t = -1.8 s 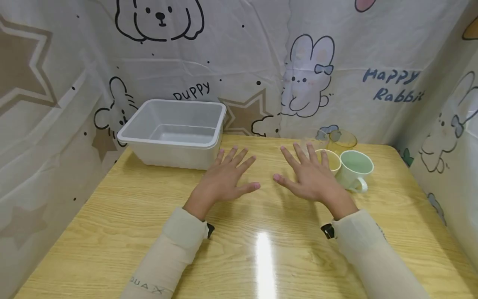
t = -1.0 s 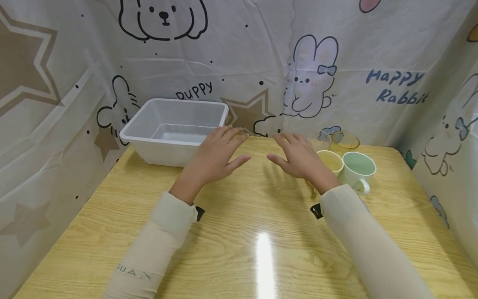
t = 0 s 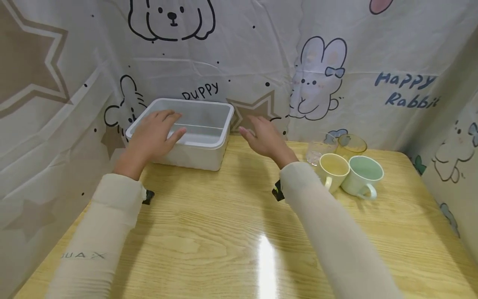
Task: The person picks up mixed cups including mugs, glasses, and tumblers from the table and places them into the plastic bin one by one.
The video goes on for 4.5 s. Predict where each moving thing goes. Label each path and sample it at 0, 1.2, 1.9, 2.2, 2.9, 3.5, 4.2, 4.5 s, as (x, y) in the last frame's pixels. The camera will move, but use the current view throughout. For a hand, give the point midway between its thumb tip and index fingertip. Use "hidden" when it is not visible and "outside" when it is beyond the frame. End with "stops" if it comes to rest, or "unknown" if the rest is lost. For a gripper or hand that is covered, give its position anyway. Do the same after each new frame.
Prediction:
white plastic bin: (183, 133) (184, 133) (182, 133) (183, 135) (189, 135) (196, 136) (201, 136) (204, 136)
left hand: (185, 123) (140, 120) (139, 125) (140, 127) (146, 128) (152, 128) (158, 128) (162, 128)
right hand: (242, 123) (226, 129) (226, 130) (227, 129) (233, 130) (240, 131) (246, 132) (249, 132)

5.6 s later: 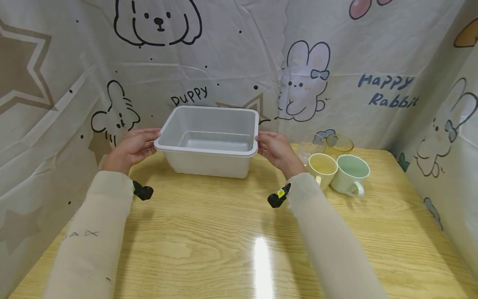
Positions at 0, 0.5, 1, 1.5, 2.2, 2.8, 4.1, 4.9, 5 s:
white plastic bin: (208, 140) (217, 141) (223, 142) (228, 143) (238, 144) (244, 145) (251, 151) (252, 159) (252, 159)
left hand: (165, 132) (174, 134) (179, 135) (184, 135) (193, 136) (199, 138) (202, 144) (201, 150) (201, 152)
right hand: (255, 136) (263, 136) (269, 138) (275, 139) (284, 142) (291, 142) (298, 149) (303, 157) (303, 158)

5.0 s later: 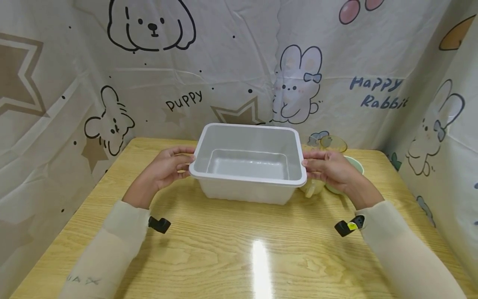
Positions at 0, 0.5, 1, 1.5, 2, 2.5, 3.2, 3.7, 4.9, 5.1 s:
white plastic bin: (248, 162) (248, 168) (248, 173) (247, 178) stops
pale green mug: (351, 169) (351, 169) (351, 169) (351, 169) (351, 169) (351, 169) (351, 169) (351, 169) (351, 169) (339, 179)
left hand: (196, 155) (194, 162) (192, 167) (189, 174) (189, 175) (189, 175) (188, 158) (194, 147) (201, 143) (201, 142)
right hand: (298, 160) (300, 165) (301, 170) (303, 175) (302, 176) (303, 177) (317, 170) (337, 168) (347, 186) (346, 186)

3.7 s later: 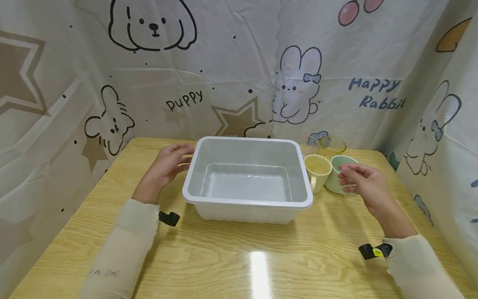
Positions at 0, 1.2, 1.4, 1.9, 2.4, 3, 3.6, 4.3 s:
pale green mug: (341, 174) (341, 174) (342, 175) (339, 177) (342, 176) (355, 157) (348, 127) (316, 108)
right hand: (337, 168) (346, 185) (345, 185) (346, 186) (354, 187) (369, 167) (366, 134) (340, 114)

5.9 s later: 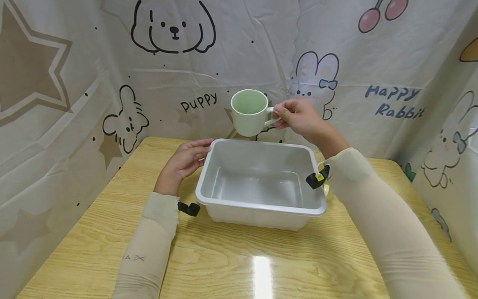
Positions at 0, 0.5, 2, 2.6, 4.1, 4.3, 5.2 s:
pale green mug: (249, 112) (238, 126) (232, 168) (234, 173) stops
right hand: (272, 114) (261, 124) (253, 163) (253, 167) (257, 175) (257, 175) (253, 164)

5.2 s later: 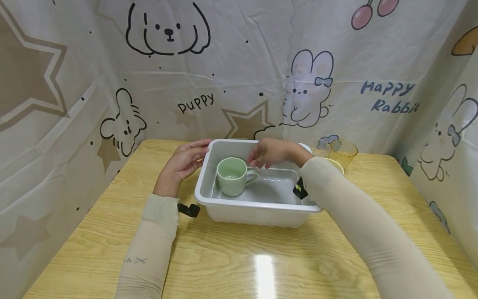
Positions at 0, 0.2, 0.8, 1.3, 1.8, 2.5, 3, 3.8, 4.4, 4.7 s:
pale yellow mug: (335, 167) (335, 167) (335, 167) (335, 167) (335, 167) (335, 167) (335, 167) (335, 167) (330, 176) (332, 178)
right hand: (251, 164) (250, 155) (262, 134) (289, 127) (320, 141) (337, 172) (335, 184) (324, 191) (331, 193) (337, 194)

